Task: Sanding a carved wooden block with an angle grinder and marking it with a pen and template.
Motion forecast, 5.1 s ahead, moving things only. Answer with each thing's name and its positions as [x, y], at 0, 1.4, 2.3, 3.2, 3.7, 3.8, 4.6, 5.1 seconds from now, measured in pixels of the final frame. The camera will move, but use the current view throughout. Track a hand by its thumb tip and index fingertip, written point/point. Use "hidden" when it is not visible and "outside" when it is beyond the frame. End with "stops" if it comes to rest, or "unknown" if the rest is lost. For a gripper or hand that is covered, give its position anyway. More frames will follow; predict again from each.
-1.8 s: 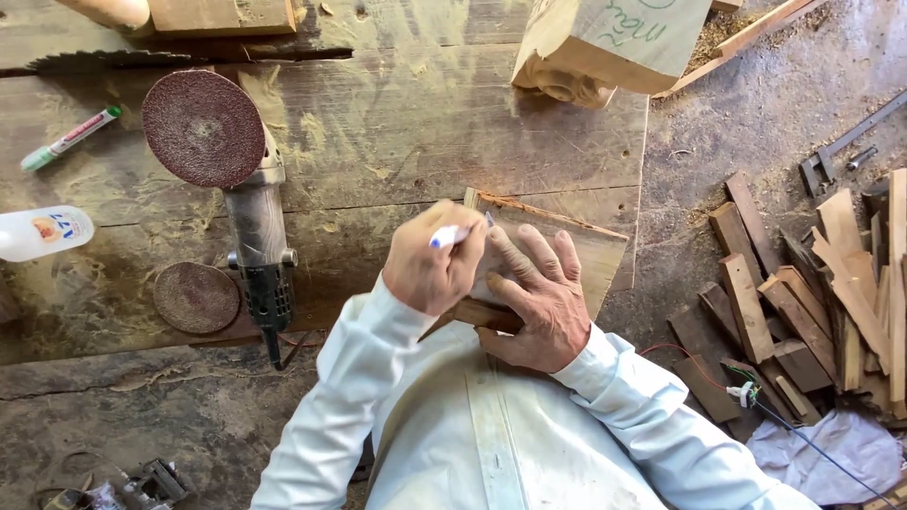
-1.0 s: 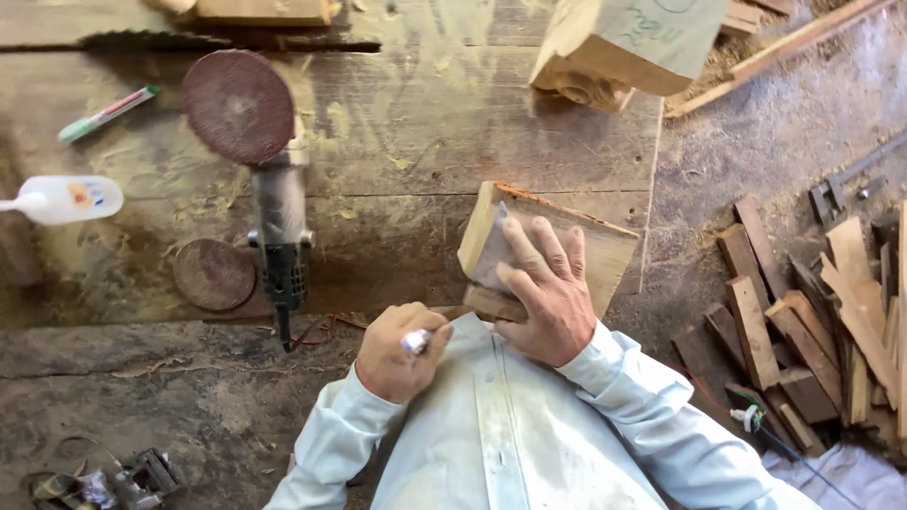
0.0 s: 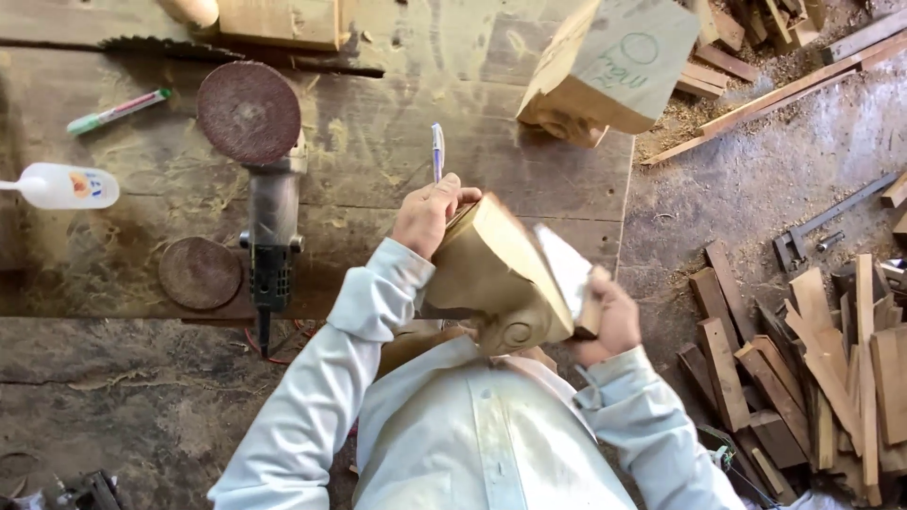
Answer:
carved wooden block with scroll pattern: [492, 276] [503, 295] [527, 284] [511, 274] [509, 270] [509, 270] [509, 265] [516, 268]
white and blue pen: [438, 153] hidden [577, 236] [528, 230] [524, 231] [524, 231] [525, 232] [589, 220]
triangular metal template with wooden handle: [572, 280] [689, 258] [540, 297] [527, 289] [527, 288] [528, 288] [537, 286] [546, 278]
left hand: [462, 177]/[462, 210] [509, 369]/[530, 363] [568, 319]/[539, 304] [549, 312]/[538, 274] [553, 307]/[542, 273] [552, 307]/[542, 272] [574, 295]/[545, 253] [564, 295]/[542, 257]
right hand: [587, 278]/[575, 266] [695, 279]/[682, 280] [567, 267]/[557, 256] [529, 269]/[535, 263] [528, 271]/[533, 265] [528, 271]/[533, 265] [530, 270]/[536, 266] [597, 240]/[562, 221]

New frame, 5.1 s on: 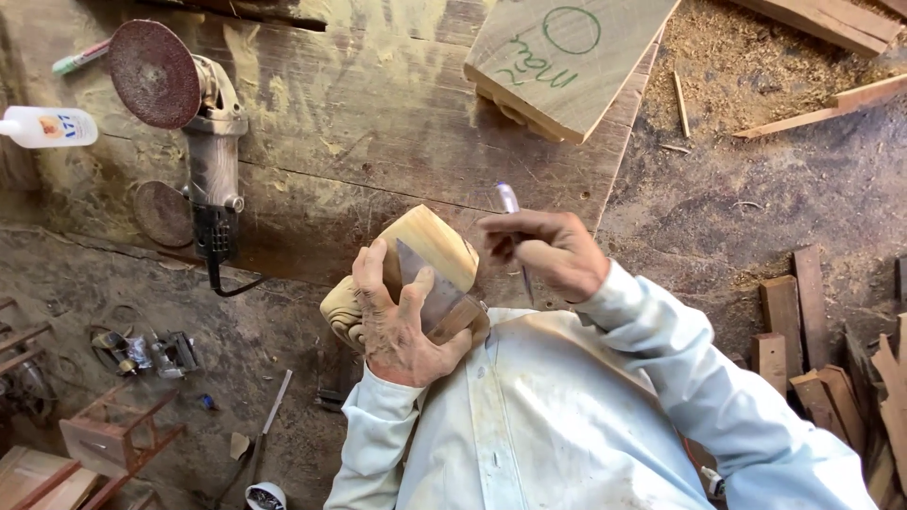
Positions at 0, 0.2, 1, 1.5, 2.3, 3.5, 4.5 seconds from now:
white and blue pen: [514, 234] [537, 250] [469, 244] [508, 221] [449, 269] [496, 326] [492, 318]
right hand: [519, 258]/[481, 229] [524, 269]/[512, 228] [442, 248]/[436, 240] [486, 256]/[480, 211] [432, 269]/[416, 253] [465, 317]/[445, 304] [463, 309]/[442, 295]

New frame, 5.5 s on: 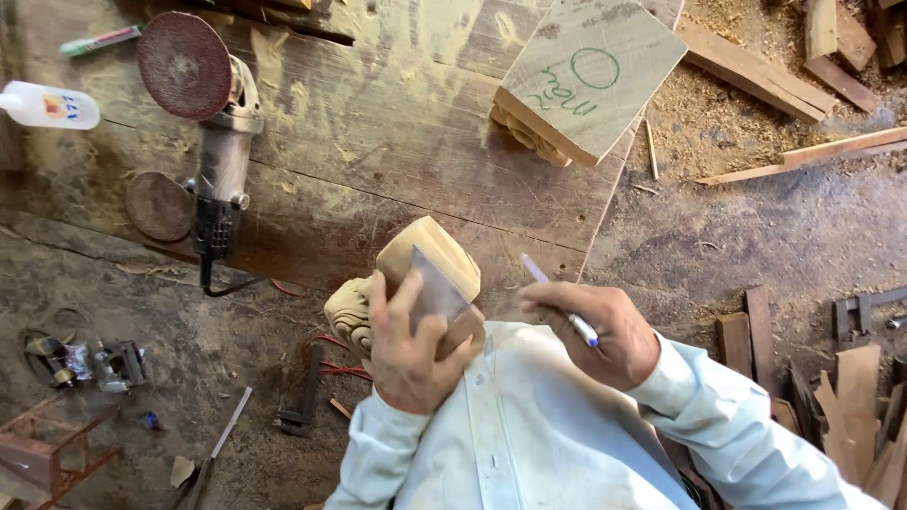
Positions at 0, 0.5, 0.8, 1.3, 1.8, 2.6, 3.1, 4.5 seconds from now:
carved wooden block with scroll pattern: [404, 283] [400, 299] [376, 278] [415, 301] [421, 307] [433, 280] [441, 273] [443, 271]
white and blue pen: [561, 300] [456, 223] [417, 197] [502, 286] [531, 295] [512, 309] stops
triangular metal template with wooden handle: [445, 302] [301, 311] [281, 286] [326, 353] [412, 263] [424, 268] [435, 270] [438, 273]
left hand: [472, 332]/[443, 324] [314, 314]/[289, 313] [308, 292]/[299, 307] [360, 380]/[334, 378] [396, 254]/[398, 239] [412, 266]/[413, 237] [415, 269]/[415, 230] [423, 269]/[419, 231]
right hand: [537, 309]/[518, 302] [423, 246]/[435, 224] [386, 229]/[403, 199] [473, 343]/[487, 292] [494, 328]/[510, 296] [481, 322]/[492, 308] [492, 314]/[494, 300] [498, 303]/[491, 275]

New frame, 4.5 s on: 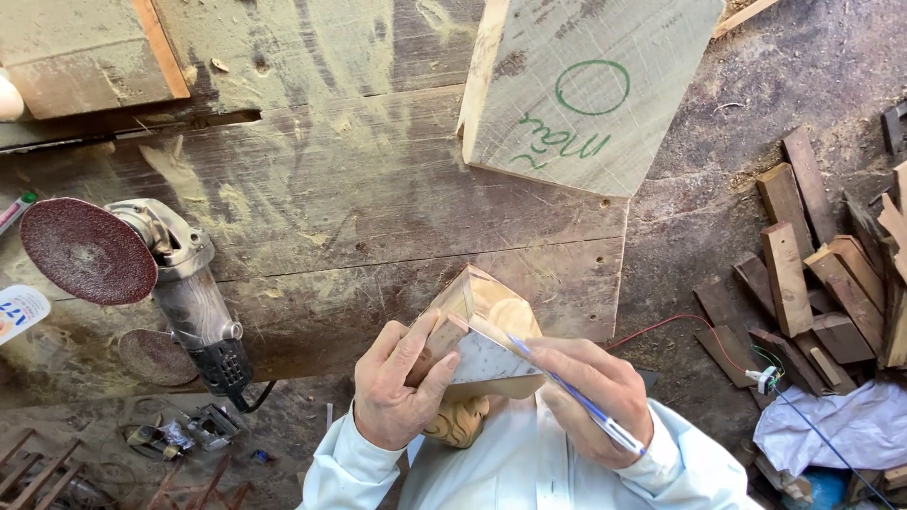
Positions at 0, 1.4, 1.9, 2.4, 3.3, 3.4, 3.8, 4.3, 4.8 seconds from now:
white and blue pen: [577, 398] [565, 400] [586, 420] [610, 428] [616, 435] [610, 434] [686, 429] [599, 375] [558, 360]
triangular metal template with wooden handle: [471, 356] [468, 352] [470, 355] [474, 351] [474, 350] [474, 351] [471, 355] [503, 402] [502, 380]
left hand: [453, 355]/[432, 315] [465, 352]/[434, 313] [464, 355]/[433, 314] [464, 354]/[433, 313] [463, 355]/[432, 312] [463, 355]/[432, 312] [454, 363]/[434, 321] [482, 406]/[464, 376] [490, 372]/[467, 350]
right hand: [554, 389]/[533, 351] [529, 380]/[506, 358] [547, 396]/[529, 371] [569, 402]/[547, 381] [582, 408]/[556, 386] [582, 409]/[556, 389] [659, 426]/[631, 404] [575, 395]/[575, 376] [533, 368]/[528, 359]

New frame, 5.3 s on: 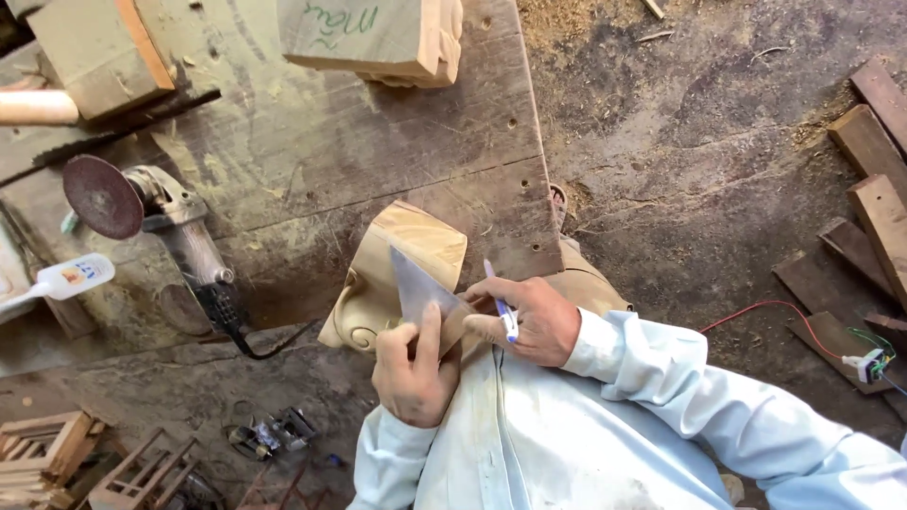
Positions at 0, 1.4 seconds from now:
left hand: [441, 324]/[434, 309] [477, 310]/[418, 264]

